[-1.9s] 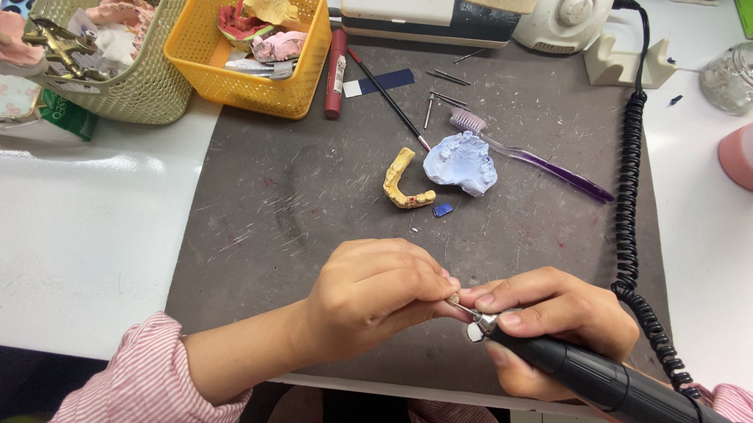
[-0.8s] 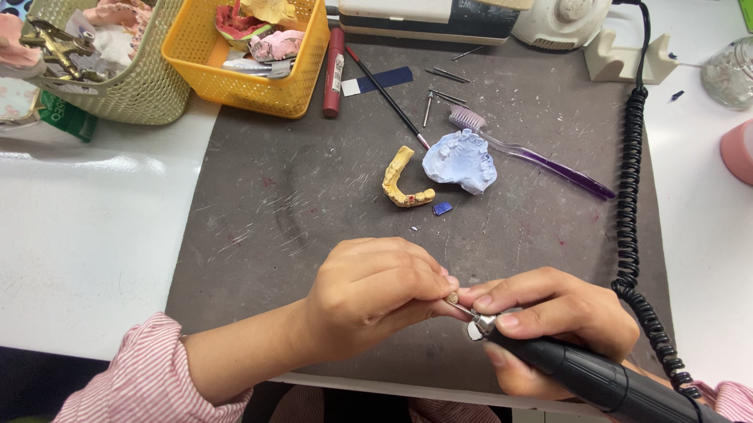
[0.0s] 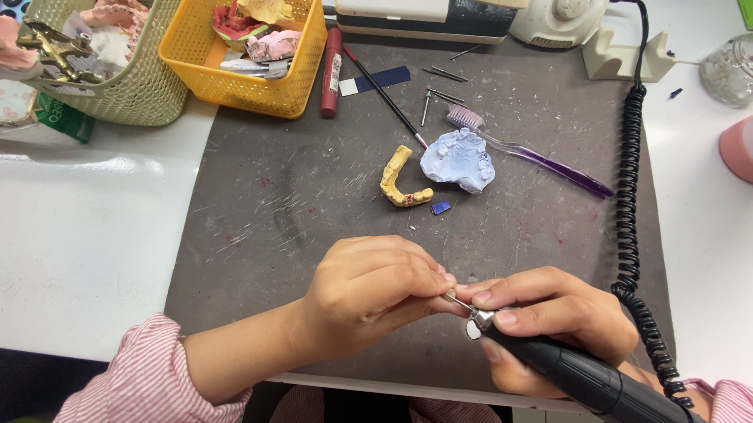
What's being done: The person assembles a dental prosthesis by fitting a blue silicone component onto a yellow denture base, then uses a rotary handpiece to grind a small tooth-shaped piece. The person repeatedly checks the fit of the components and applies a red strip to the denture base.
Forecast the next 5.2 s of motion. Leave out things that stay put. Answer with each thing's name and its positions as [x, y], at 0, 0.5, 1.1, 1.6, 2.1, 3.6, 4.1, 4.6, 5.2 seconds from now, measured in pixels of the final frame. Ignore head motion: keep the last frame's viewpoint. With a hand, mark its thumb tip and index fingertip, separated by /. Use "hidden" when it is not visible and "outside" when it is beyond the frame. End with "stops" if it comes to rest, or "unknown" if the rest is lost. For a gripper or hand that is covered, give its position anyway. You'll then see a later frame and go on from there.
black rotary handpiece: [585, 376] [582, 379] [583, 378] [583, 379] [579, 381] [582, 376] [593, 365] [608, 358] [604, 360]
small tooth-shaped crown: [449, 294] [449, 294] [448, 294] [449, 294] [448, 295] [448, 290] [448, 293] [457, 285] [463, 278]
left hand: [456, 315]/[441, 287] [456, 315]/[441, 287] [454, 315]/[439, 287] [454, 313]/[440, 285] [453, 314]/[442, 288] [452, 311]/[438, 284] [454, 314]/[440, 284] [455, 306]/[458, 275] [440, 287]/[473, 258]
right hand: [481, 327]/[502, 312] [480, 335]/[500, 316] [480, 331]/[500, 316] [478, 329]/[498, 314] [476, 332]/[497, 314] [475, 326]/[496, 307] [484, 326]/[509, 301] [510, 327]/[529, 300] [504, 328]/[526, 299]

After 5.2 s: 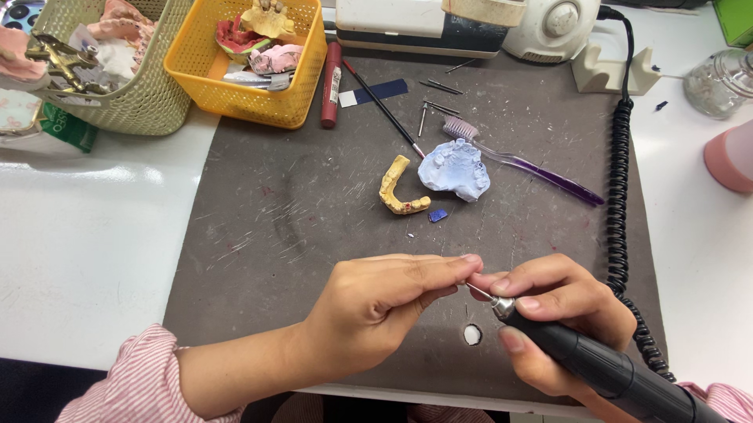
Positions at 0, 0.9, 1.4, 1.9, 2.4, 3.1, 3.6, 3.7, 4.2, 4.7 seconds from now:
left hand: [439, 293]/[471, 264] [447, 294]/[454, 274] [445, 293]/[452, 273] [447, 292]/[454, 272] [445, 291]/[452, 272] stops
right hand: [502, 333]/[523, 304] [499, 335]/[517, 311] [488, 331]/[508, 307] [487, 330]/[507, 305] [485, 330]/[508, 303] [493, 329]/[514, 305] [488, 330]/[511, 307] [488, 329]/[512, 306] [502, 321]/[519, 298] [497, 328]/[518, 304]

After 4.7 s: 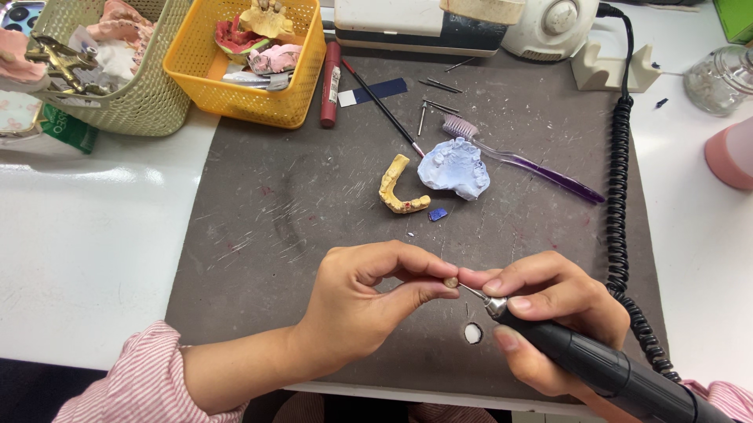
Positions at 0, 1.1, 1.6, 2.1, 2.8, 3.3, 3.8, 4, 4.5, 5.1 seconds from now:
black rotary handpiece: [595, 365] [577, 380] [575, 376] [572, 376] [572, 376] [573, 376] [573, 377] [574, 377] [653, 260] [676, 72]
small tooth-shaped crown: [451, 282] [457, 295] [454, 293] [452, 288] [450, 285] [451, 284] [449, 283] [447, 284] [442, 267] hidden
left hand: [443, 288]/[448, 273] [447, 303]/[455, 287] [445, 300]/[454, 289] [442, 294]/[450, 283] [442, 290]/[448, 282] [439, 287]/[447, 280] [439, 287]/[446, 279] [437, 289]/[444, 281] [432, 271]/[445, 258] [436, 258]/[452, 249]
right hand: [497, 327]/[519, 302] [496, 347]/[523, 324] [492, 342]/[515, 321] [484, 336]/[509, 312] [481, 328]/[505, 307] [481, 328]/[506, 307] [480, 327]/[505, 309] [476, 327]/[502, 306] [569, 209]/[574, 204] [593, 78]/[598, 91]

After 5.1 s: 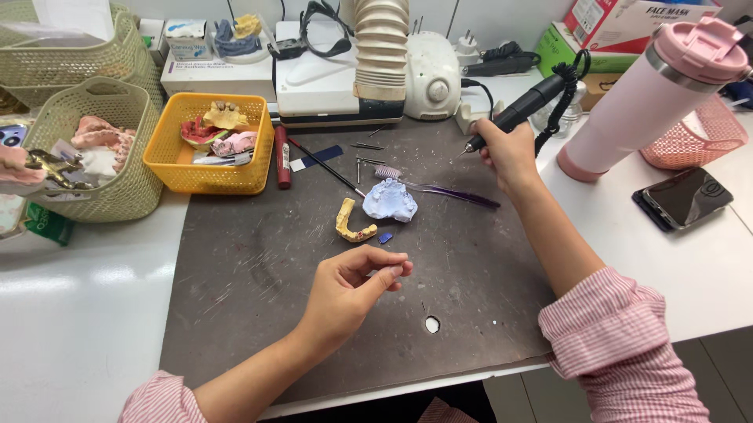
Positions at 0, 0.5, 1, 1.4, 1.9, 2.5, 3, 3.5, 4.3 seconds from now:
black rotary handpiece: [520, 109] [510, 120] [496, 132] [479, 140] [490, 131] stops
small tooth-shaped crown: hidden hidden hidden hidden hidden [391, 246] [413, 223] [386, 252] hidden
yellow lower denture base: [345, 230] [345, 230] [345, 230] [345, 230] [345, 230] [345, 230] [345, 230] [364, 241] [368, 246]
left hand: [395, 270]/[405, 260] [392, 256]/[400, 250] [394, 257]/[401, 249] [387, 247]/[400, 239] [350, 208]/[361, 201] [389, 249]/[385, 210] [377, 252]/[336, 179] [396, 272]/[381, 217] [392, 268]/[387, 231]
right hand: [477, 121]/[484, 129] [490, 139]/[484, 147] [480, 127]/[509, 116] [476, 115]/[477, 134] [440, 94]/[441, 92] [406, 255]/[395, 240] [418, 231]/[416, 218] [400, 260]/[391, 246] [394, 272]/[383, 245]

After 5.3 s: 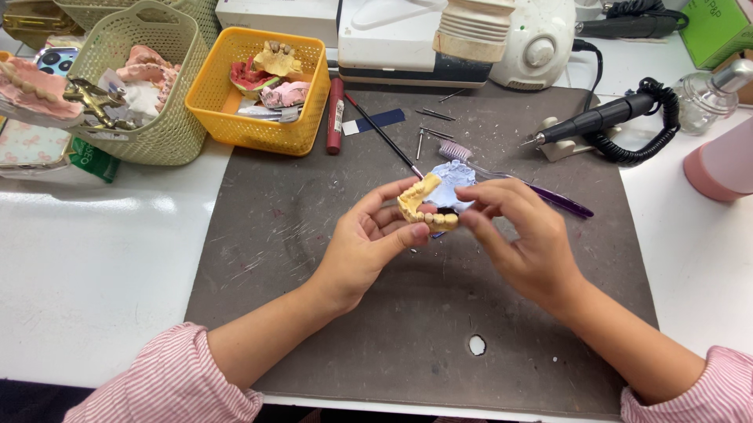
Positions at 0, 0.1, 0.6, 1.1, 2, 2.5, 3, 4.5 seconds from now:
yellow lower denture base: [415, 208] [405, 203] [396, 211] [395, 215] [401, 231] stops
light blue dental cast: [452, 186] [452, 186] [452, 186] [452, 186] [452, 186] [452, 186] [452, 186] [487, 178]
small dark blue piece: [438, 234] [438, 234] [435, 228] [447, 225] [427, 235] [433, 241] [430, 248] hidden
left hand: [420, 230]/[417, 183] [414, 220]/[407, 174] [411, 229]/[395, 176] [410, 226]/[391, 183] [419, 238]/[401, 202] [405, 226]/[400, 202] [420, 244]/[406, 207] [418, 246]/[406, 205]
right hand: [461, 221]/[459, 198] [462, 218]/[456, 205] [446, 241]/[441, 225] [459, 226]/[448, 222] [442, 248]/[445, 229] [449, 243]/[440, 233] [445, 250]/[442, 241] [522, 150]/[488, 143]

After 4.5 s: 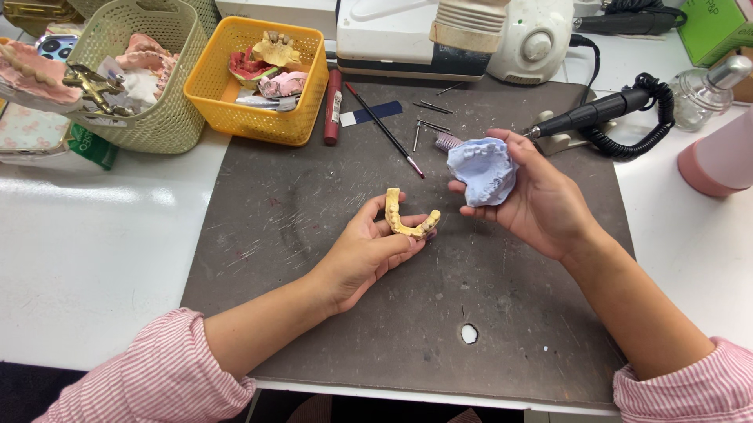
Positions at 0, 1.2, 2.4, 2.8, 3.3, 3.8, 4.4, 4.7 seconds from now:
yellow lower denture base: [400, 226] [403, 223] [405, 226] [403, 224] [403, 220] [412, 225] [417, 224] [412, 220]
light blue dental cast: [482, 170] [477, 181] [477, 181] [477, 181] [476, 189] [446, 216] [445, 211] [440, 211]
small dark blue piece: hidden [443, 220] [435, 239] [431, 233] [430, 227] hidden hidden hidden
left hand: [413, 238]/[403, 197] [420, 237]/[398, 183] [426, 252]/[411, 174] [418, 248]/[411, 182] [421, 242]/[411, 186] [430, 257]/[419, 197] [428, 257]/[412, 170] [428, 252]/[409, 173]
right hand: [517, 143]/[484, 136] [452, 232]/[452, 216] [446, 248]/[432, 224] [461, 231]/[449, 207] [458, 210]/[475, 160] [442, 250]/[451, 192] [445, 242]/[452, 188] [456, 235]/[444, 186]

